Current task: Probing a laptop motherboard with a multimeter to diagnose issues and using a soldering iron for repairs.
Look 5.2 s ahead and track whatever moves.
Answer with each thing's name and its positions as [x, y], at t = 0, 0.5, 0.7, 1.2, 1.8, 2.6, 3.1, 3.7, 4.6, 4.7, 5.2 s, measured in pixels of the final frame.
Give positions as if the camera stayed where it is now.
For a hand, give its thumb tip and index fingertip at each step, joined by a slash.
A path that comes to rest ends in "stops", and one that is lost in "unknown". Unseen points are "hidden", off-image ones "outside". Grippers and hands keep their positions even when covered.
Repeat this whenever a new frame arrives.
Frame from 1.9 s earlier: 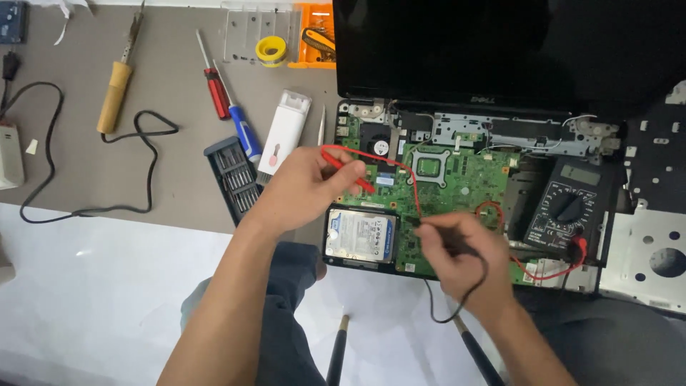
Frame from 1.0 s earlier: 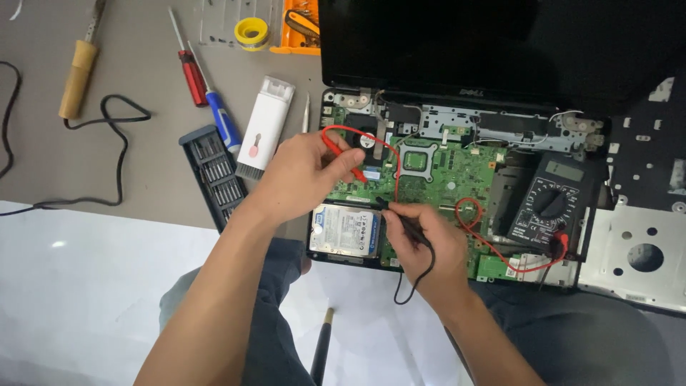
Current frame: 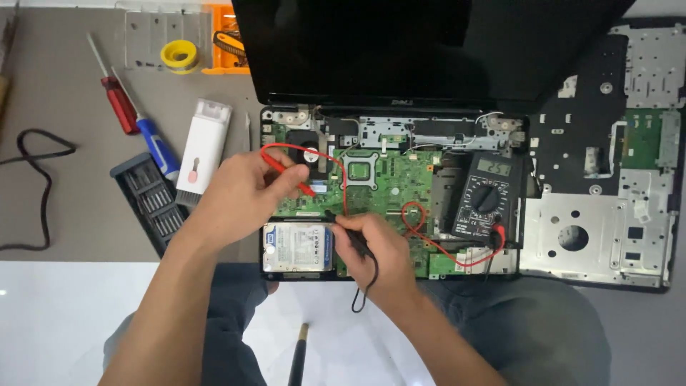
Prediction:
black multimeter probe: [352, 235] [358, 239] [358, 235] [355, 236] [356, 236] [355, 237] [354, 238] [355, 238] [366, 234] stops
right hand: [336, 228]/[339, 224] [340, 228]/[343, 224] [340, 228]/[346, 222] [341, 228]/[342, 223] [340, 229]/[343, 225] [340, 230]/[342, 227] [340, 239]/[345, 228] [340, 239]/[345, 230] [349, 221]/[352, 225] stops

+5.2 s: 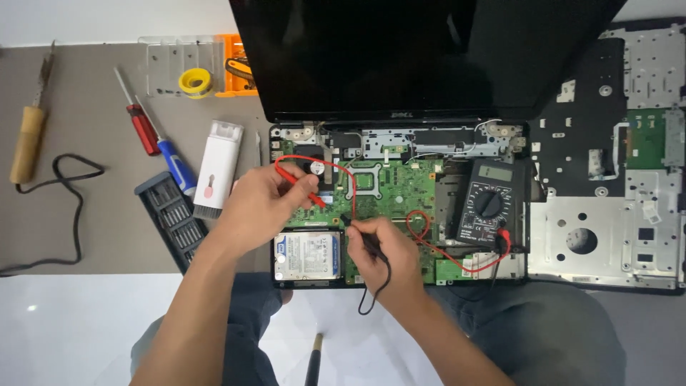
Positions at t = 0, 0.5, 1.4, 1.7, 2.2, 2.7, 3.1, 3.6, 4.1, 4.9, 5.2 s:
red multimeter probe: [301, 187] [302, 186] [301, 186] [300, 186] [302, 187] [293, 182] [260, 170] [275, 181] [281, 181] stops
black multimeter probe: [367, 239] [368, 240] [367, 240] [366, 240] [367, 240] [387, 239] [460, 227] [348, 247] stops
left hand: [309, 183]/[311, 199] [308, 184]/[308, 199] [311, 182]/[310, 198] [310, 182]/[309, 196] [312, 182]/[309, 199] [302, 174]/[299, 199] [272, 154]/[275, 181] [286, 169]/[284, 190] [292, 169]/[286, 190] [296, 169]/[289, 191] [296, 173]/[285, 194]
right hand: [350, 229]/[353, 230] [352, 229]/[356, 229] [352, 229]/[354, 230] [351, 229]/[352, 230] [350, 229]/[353, 231] [367, 225]/[374, 229] [458, 201]/[425, 238] [325, 243]/[327, 234] [327, 239]/[324, 224] [326, 241]/[324, 230] [329, 241]/[327, 230]

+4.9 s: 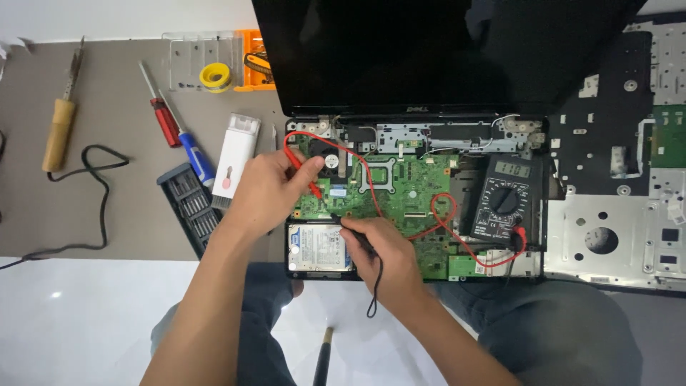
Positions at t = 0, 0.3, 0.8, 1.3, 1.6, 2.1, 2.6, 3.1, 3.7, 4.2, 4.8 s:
red multimeter probe: [303, 173] [307, 173] [305, 173] [305, 174] [307, 173] [307, 174] [307, 174] [309, 174] [307, 172] [306, 172] [429, 224]
black multimeter probe: [359, 238] [364, 238] [362, 236] [362, 237] [363, 237] [363, 238] [365, 240] [367, 244] [360, 246] [358, 241] [455, 226]
left hand: [316, 162]/[308, 184] [316, 166]/[304, 187] [318, 166]/[305, 186] [319, 167]/[304, 186] [320, 167]/[306, 187] [321, 166]/[307, 186] [321, 168]/[311, 187] [319, 168]/[312, 183] [320, 168]/[302, 187] [319, 168]/[302, 183] [449, 260]/[406, 264]
right hand: [344, 234]/[342, 222] [347, 234]/[345, 222] [350, 239]/[350, 223] [349, 240]/[348, 224] [349, 240]/[348, 224] [350, 240]/[349, 224] [349, 232]/[345, 220] [349, 235]/[345, 222] [343, 245]/[345, 229] [343, 244]/[344, 227] [437, 201]/[409, 218]

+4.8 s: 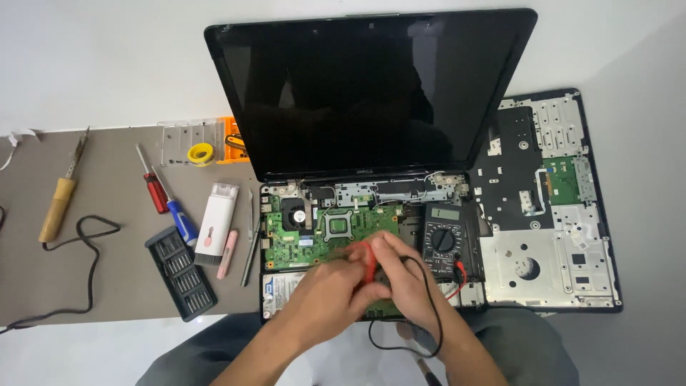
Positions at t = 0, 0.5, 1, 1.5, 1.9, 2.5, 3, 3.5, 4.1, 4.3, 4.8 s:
red multimeter probe: [368, 261] hidden hidden hidden hidden [639, 168] [551, 124] [540, 120] stops
black multimeter probe: [390, 261] hidden hidden hidden hidden [643, 132] [568, 140] [552, 147] stops
black digital multimeter: [442, 240] [442, 240] [439, 236] [554, 184] [530, 195] [521, 195] stops
white cleaning brush: [217, 223] [217, 223] [217, 223] [217, 223] [217, 223] [217, 223] [217, 223] [217, 223] [217, 223] [217, 223] [190, 195]
left hand: [391, 291]/[359, 299] [374, 279]/[364, 284] [323, 248]/[319, 259] [310, 237]/[304, 246] [292, 228]/[287, 239] [245, 222]/[244, 222] [207, 208]/[206, 201] [272, 255]/[264, 245] [276, 240]/[263, 235] [300, 252]/[293, 231] [204, 208]/[173, 192]
right hand: [378, 242]/[358, 258] [438, 225]/[490, 211] [416, 249]/[467, 233] [530, 208]/[575, 188] [502, 207]/[560, 165] [674, 97]/[620, 116] [542, 150]/[573, 135] [376, 250]/[396, 235] [385, 239]/[396, 234] [383, 238]/[392, 233] [377, 237]/[386, 230]

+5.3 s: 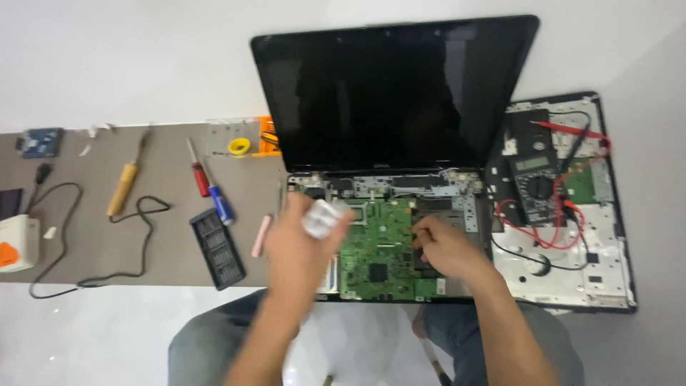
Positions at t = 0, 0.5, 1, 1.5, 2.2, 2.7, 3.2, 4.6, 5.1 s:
white cleaning brush: [322, 220] [390, 240] [316, 239] [323, 232] [408, 293] [404, 312] [368, 247] [230, 207] [240, 201]
left hand: [351, 222]/[315, 211] [408, 239]/[385, 227] [325, 236]/[305, 219] [333, 227]/[318, 224] [417, 314]/[418, 288] [412, 334]/[415, 309] [380, 255]/[371, 237] [240, 175]/[220, 190] [246, 184]/[234, 184]
right hand: [421, 229]/[417, 232] [447, 235]/[435, 236] [427, 238]/[422, 240] [421, 238]/[425, 237] [432, 242]/[419, 237] [432, 237]/[423, 239] [426, 238]/[422, 237] [406, 235]/[421, 239] [395, 251]/[418, 245]

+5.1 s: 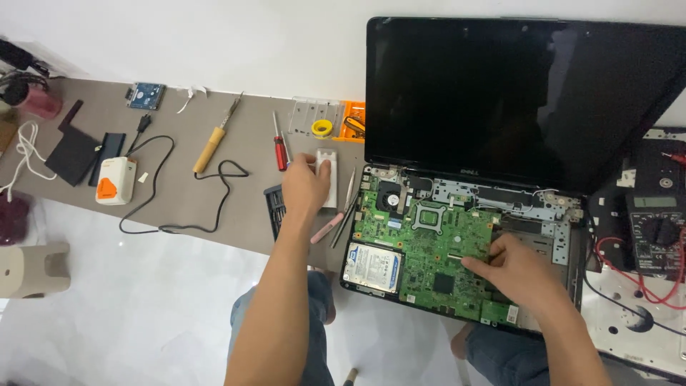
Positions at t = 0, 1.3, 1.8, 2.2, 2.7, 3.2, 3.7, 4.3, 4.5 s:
wooden-handled soldering iron: [217, 135] [217, 142] [254, 116] [317, 135] [307, 140] [394, 189] [431, 234] [325, 222] [325, 227]
yellow solder spool: [322, 128] [322, 128] [322, 128] [322, 128] [315, 125] [398, 157] [436, 220] [442, 246] [427, 253]
left hand: [325, 164]/[313, 163] [215, 156]/[207, 154] [264, 132]/[259, 126] [318, 148]/[319, 138] [306, 142]/[311, 132] [392, 189]/[399, 171] [438, 248]/[436, 235] [316, 210]/[313, 228] [319, 216]/[312, 231]
right hand: [466, 264]/[491, 263] [470, 264]/[493, 269] [473, 263]/[493, 266] [472, 266]/[493, 267] [474, 257]/[495, 258] [463, 226]/[457, 210] [453, 230]/[442, 227] [442, 255]/[448, 251] [420, 265]/[421, 258]

